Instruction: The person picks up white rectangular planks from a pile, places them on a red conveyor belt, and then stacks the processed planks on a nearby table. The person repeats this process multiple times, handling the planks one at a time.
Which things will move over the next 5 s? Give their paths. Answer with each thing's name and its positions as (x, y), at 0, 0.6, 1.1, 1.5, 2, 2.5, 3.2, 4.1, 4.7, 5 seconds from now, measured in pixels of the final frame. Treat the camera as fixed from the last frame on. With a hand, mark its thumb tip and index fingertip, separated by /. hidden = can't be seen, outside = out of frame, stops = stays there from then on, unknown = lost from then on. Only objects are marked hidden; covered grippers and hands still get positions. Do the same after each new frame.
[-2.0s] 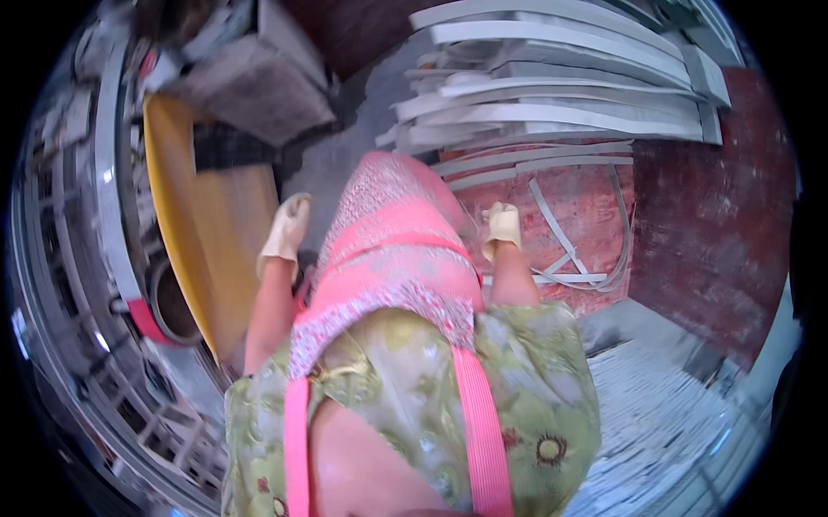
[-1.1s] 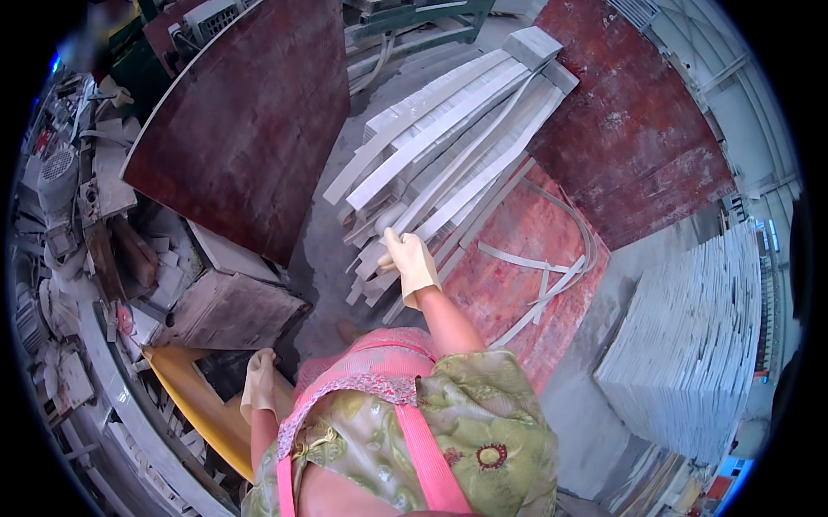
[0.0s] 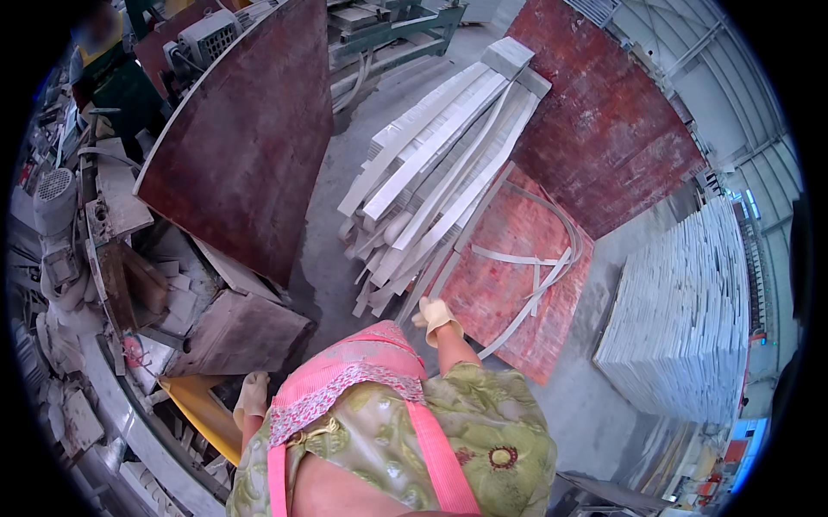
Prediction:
left hand: (262, 373)/(267, 375) (271, 360)/(277, 363) (267, 369)/(273, 373) (265, 368)/(271, 372) (266, 372)/(272, 374) (266, 370)/(269, 367) outside outside outside outside
right hand: (419, 297)/(418, 305) (407, 245)/(398, 253) (417, 249)/(408, 258) (400, 236)/(390, 242) (392, 240)/(383, 247) (340, 302)/(350, 304) (257, 361)/(255, 355) outside outside outside

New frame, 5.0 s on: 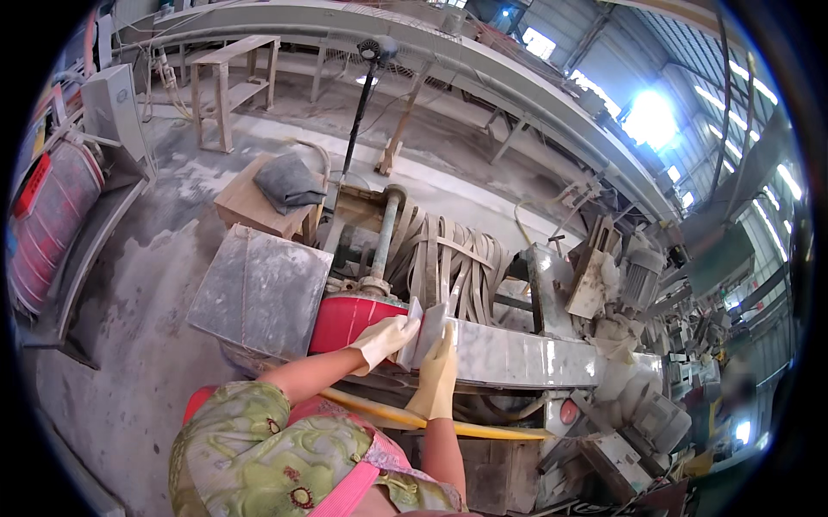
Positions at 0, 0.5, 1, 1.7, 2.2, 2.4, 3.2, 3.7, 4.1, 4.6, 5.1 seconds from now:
stack of small white marble planks: (410, 333) (410, 331) (425, 327) (449, 328) (457, 333) (457, 331) (447, 327) (453, 339) stops
left hand: (420, 322)/(402, 333) (415, 337)/(393, 322) (434, 320)/(416, 316) (459, 332)/(434, 316) (473, 345)/(441, 326) (471, 339)/(442, 317) (468, 333)/(447, 291) (472, 345)/(472, 338) stops
right hand: (435, 340)/(446, 324) (422, 353)/(456, 338) (448, 338)/(451, 328) (481, 348)/(486, 342) (460, 362)/(488, 348) (484, 354)/(486, 351) (495, 356)/(496, 353) (490, 356)/(508, 347) (526, 358)/(519, 361) (496, 349)/(504, 342) (546, 360)/(537, 367)

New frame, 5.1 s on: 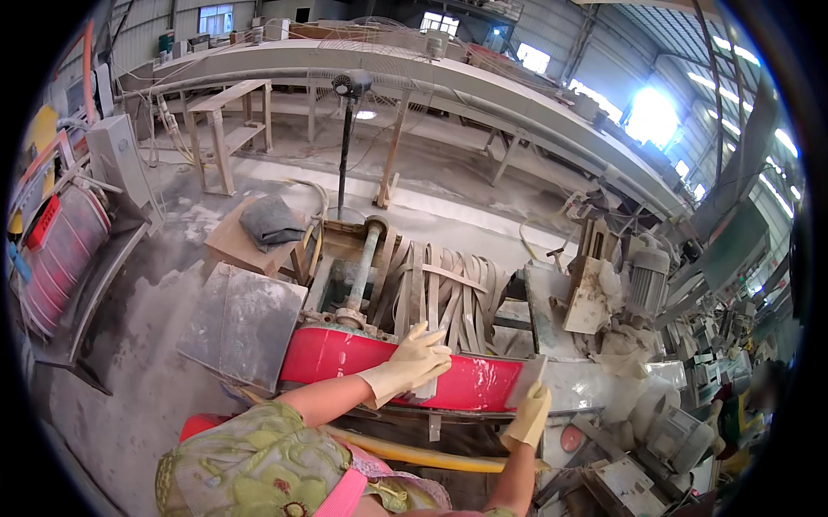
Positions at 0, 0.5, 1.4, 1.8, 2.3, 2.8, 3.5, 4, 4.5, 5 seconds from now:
stack of small white marble planks: (426, 366) (418, 364) (411, 358) (414, 365) (387, 361) (380, 362) (376, 363) (371, 370) outside hidden
left hand: (447, 369)/(446, 362) (438, 368)/(438, 360) (422, 313)/(429, 311) (434, 337)/(445, 338) (383, 327)/(390, 324) (351, 381)/(367, 312) (348, 378)/(369, 313) (366, 355)/(382, 349) outside unknown
right hand: (536, 383)/(528, 391) (489, 374)/(508, 360) (441, 373)/(429, 378) (388, 395)/(446, 392) (383, 394)/(435, 358) (377, 393)/(431, 360) (377, 397)/(414, 354) (380, 413)/(390, 402) outside unknown

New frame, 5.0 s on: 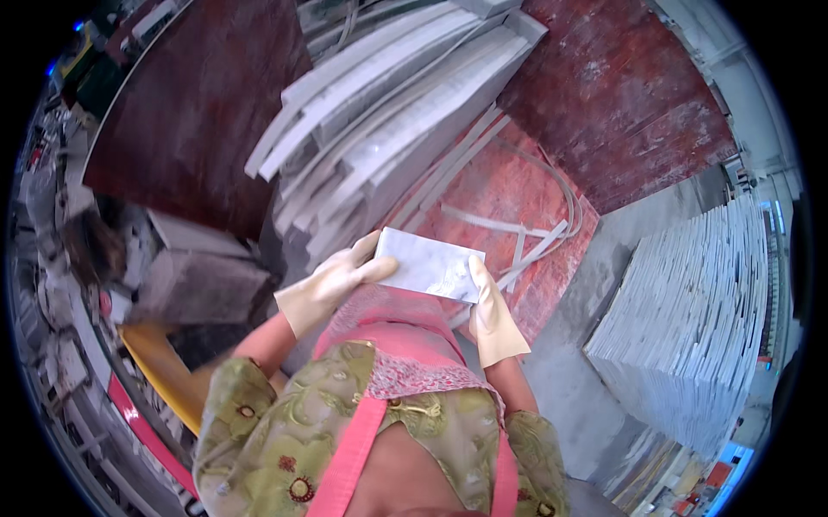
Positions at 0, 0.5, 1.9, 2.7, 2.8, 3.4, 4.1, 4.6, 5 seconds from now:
stack of small white marble planks: (430, 266) (372, 143) (452, 9) (464, 5) (463, 5) (454, 5) stops
left hand: (395, 261)/(395, 238) (330, 128)/(348, 142) outside (459, 0)/outside (458, 3)/outside outside outside (414, 6)/outside (418, 8)/outside
right hand: (476, 257)/(440, 258) (425, 136)/(390, 147) (491, 12)/(493, 19) (455, 12)/outside (454, 13)/outside (473, 5)/(487, 21) (461, 9)/(486, 22) (463, 21)/(481, 31) (449, 16)/(476, 28)

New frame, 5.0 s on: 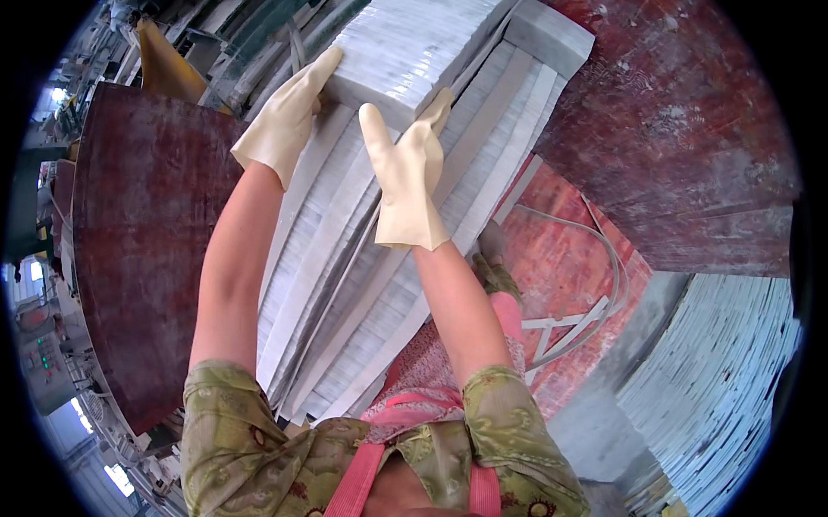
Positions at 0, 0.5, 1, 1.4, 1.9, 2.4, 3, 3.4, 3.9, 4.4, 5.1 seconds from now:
left hand: (314, 101)/(339, 52) (326, 76)/(349, 34) (341, 72)/(351, 31) (287, 244)/(275, 203) (280, 312)/(271, 284) (280, 319)/(274, 290) (280, 321)/(272, 292) (280, 316)/(273, 289) (284, 297)/(278, 273) (282, 294)/(278, 271) (330, 453)/(328, 451)
right hand: (369, 114)/(445, 95) (382, 112)/(455, 93) (392, 99)/(457, 83) (574, 336)/(575, 336) (546, 312)/(549, 297) (424, 141)/(456, 110) (405, 101)/(436, 113) (509, 232)/(535, 213) (496, 419)/(502, 419) (495, 439)/(497, 441) (496, 412)/(497, 409)

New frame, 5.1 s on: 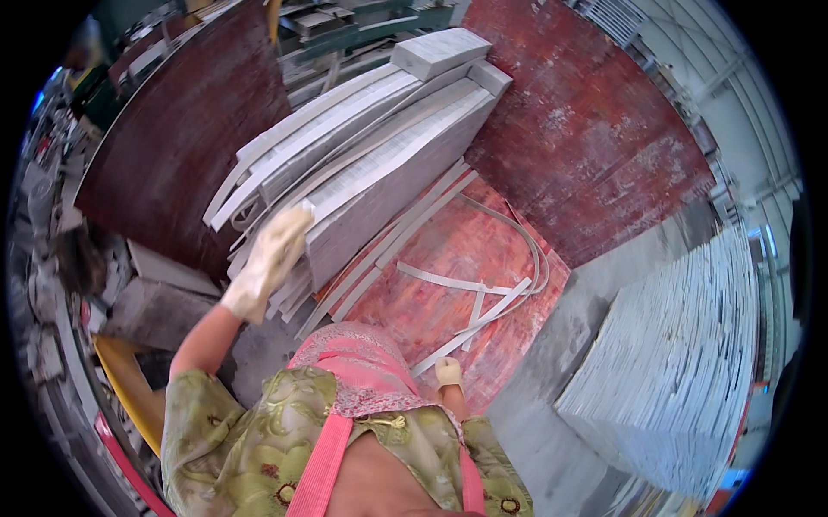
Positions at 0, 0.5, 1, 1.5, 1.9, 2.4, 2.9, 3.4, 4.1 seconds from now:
long white spacer strip: (388, 155) (388, 155) (388, 155) (388, 155) (388, 155) (388, 155) (357, 210) (353, 197) (345, 190)
left hand: (302, 235)/(309, 219) (246, 392)/(245, 396) (225, 393)/(228, 391) (171, 405)/(174, 401) (196, 416)/(203, 421) (181, 380)/(185, 387) (183, 369)/(187, 375) (185, 355)/(190, 361) (193, 374)/(200, 376)
right hand: (439, 358)/(439, 362) (426, 361)/(426, 362) (357, 355)/(362, 353) (320, 360)/(326, 355) (328, 279)/(331, 277) (368, 187)/(397, 191) (367, 191)/(385, 178) (354, 188)/(366, 172) (304, 222)/(318, 203)

